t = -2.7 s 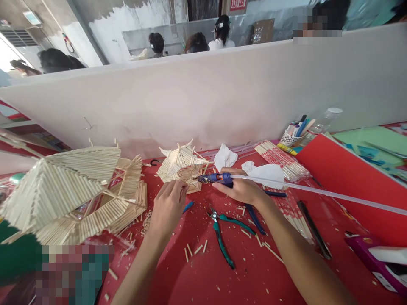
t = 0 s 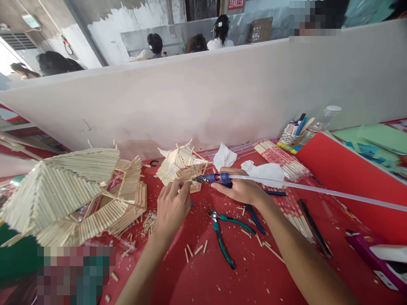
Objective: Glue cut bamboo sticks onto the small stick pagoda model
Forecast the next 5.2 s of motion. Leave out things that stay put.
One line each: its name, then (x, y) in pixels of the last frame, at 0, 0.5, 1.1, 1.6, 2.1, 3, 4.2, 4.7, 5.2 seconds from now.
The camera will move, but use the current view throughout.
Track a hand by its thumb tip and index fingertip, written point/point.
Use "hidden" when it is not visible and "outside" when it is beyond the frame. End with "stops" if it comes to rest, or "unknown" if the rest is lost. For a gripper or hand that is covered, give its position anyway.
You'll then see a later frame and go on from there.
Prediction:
left hand: (184, 191)/(190, 185) (183, 189)/(186, 186) (180, 189)/(182, 186) (184, 191)/(189, 189) (185, 191)/(190, 186) (185, 190)/(190, 185) (183, 191)/(189, 187) (190, 215)/(197, 219) unknown

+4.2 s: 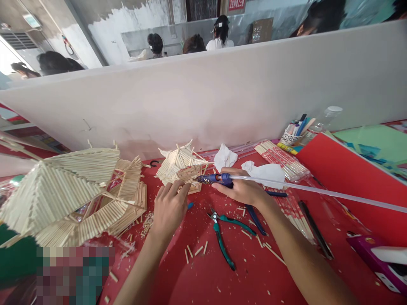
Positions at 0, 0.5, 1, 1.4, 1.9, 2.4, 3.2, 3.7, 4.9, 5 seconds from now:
short cut bamboo stick: (190, 251) (190, 251) (190, 251) (190, 251) (190, 251) (190, 251) (194, 235) (192, 228) hidden hidden
left hand: (183, 191)/(189, 188) (191, 216)/(197, 219) unknown

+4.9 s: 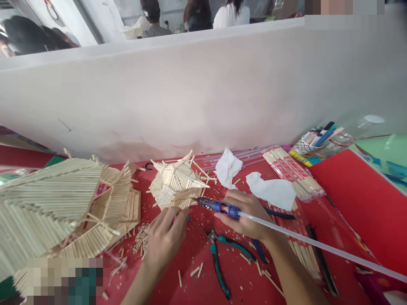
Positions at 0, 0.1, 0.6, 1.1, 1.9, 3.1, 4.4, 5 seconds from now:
short cut bamboo stick: (180, 278) (180, 278) (180, 278) (180, 278) (180, 278) (179, 276) (202, 239) (197, 231)
left hand: (181, 215)/(188, 213) (181, 215)/(188, 214) (183, 214)/(189, 210) (182, 213)/(189, 210) (180, 214)/(186, 210) (175, 274)/(177, 277) (190, 245)/(200, 242) (188, 238)/(191, 240)
right hand: (216, 211)/(225, 214) (216, 211)/(225, 214) (216, 211)/(227, 215) (216, 212)/(227, 216) (218, 212)/(228, 215) (221, 216)/(235, 218) (219, 215)/(228, 217) (217, 214)/(228, 218)

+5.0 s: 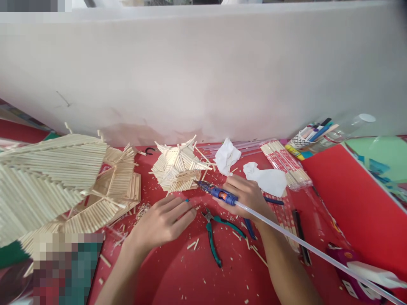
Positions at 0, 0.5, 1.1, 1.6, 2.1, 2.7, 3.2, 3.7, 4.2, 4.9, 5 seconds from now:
blue hot glue gun: (219, 193) (221, 195) (221, 194) (222, 193) (215, 192) (221, 187) (223, 190) (241, 186) (217, 192) (204, 196) (206, 197)
short cut bamboo stick: (198, 208) hidden hidden hidden hidden hidden hidden hidden hidden (185, 238) (186, 236)
left hand: (189, 213)/(192, 215) (187, 211)/(189, 216) (187, 211)/(189, 215) (188, 210)/(189, 213) (189, 217)/(191, 221) (190, 220)/(190, 224) (189, 217)/(191, 222) (178, 213)/(184, 219) (169, 229)/(182, 230) (179, 233)/(185, 232) (180, 230)/(184, 227)
right hand: (216, 194)/(227, 198) (216, 199)/(221, 198) (216, 196)/(226, 200) (217, 197)/(224, 198) (209, 196)/(219, 199) (215, 193)/(225, 197) (217, 196)/(229, 199) (235, 197)/(234, 191) (226, 202)/(227, 197) (214, 211)/(217, 197) (208, 224)/(219, 206)

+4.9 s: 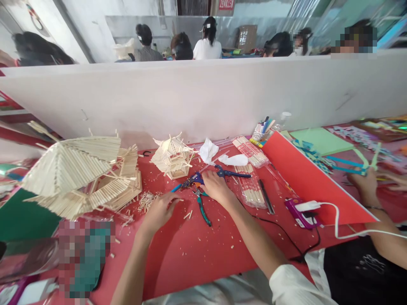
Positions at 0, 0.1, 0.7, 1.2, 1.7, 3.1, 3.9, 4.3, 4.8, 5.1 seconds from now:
dark blue-handled cutters: (226, 174) (226, 174) (226, 174) (226, 174) (221, 175) (195, 190) (192, 190) (192, 192) (190, 189) (191, 197)
short cut bamboo stick: (181, 200) (181, 197) (174, 191) (179, 193) (183, 196) (184, 186) (184, 187) (185, 189) (183, 188) hidden
left hand: (176, 200)/(181, 201) (177, 198)/(180, 198) (171, 194)/(171, 194) (175, 196)/(175, 196) (179, 198)/(180, 198) (183, 188)/(182, 189) (182, 190)/(184, 189) (182, 191)/(185, 190) (180, 192)/(180, 187) (182, 199)/(188, 192)
right hand: (202, 187)/(204, 178) (198, 196)/(205, 183) (201, 201)/(198, 196) (203, 207)/(198, 199) (219, 181)/(227, 169) (198, 194)/(189, 191) (196, 195)/(194, 198) (196, 194)/(197, 204) (196, 195)/(199, 200) (194, 200)/(202, 200)

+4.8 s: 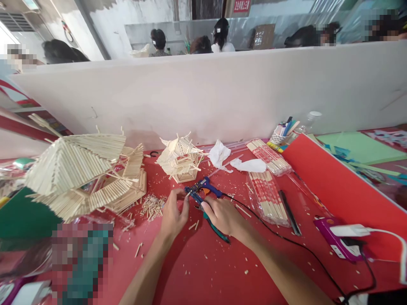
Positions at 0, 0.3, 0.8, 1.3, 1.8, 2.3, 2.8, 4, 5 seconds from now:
dark blue-handled cutters: (196, 197) (198, 205) (193, 201) (193, 200) (192, 200) (183, 204) (216, 187) (240, 179) (240, 179)
short cut bamboo stick: (189, 194) hidden hidden hidden hidden (163, 207) hidden hidden hidden
left hand: (186, 199)/(186, 193) (187, 207)/(194, 199) (180, 202)/(185, 198) (179, 202)/(185, 198) (178, 202)/(184, 198) (160, 207)/(166, 205) (163, 201)/(168, 202) (185, 170)/(185, 173) (190, 172)/(191, 168)
right hand: (203, 203)/(206, 209) (201, 209)/(210, 209) (195, 203)/(204, 202) (194, 202)/(202, 199) (193, 200)/(204, 202) (184, 212)/(194, 196) (218, 194)/(227, 185) (212, 190)/(214, 186) (214, 193)/(215, 190)

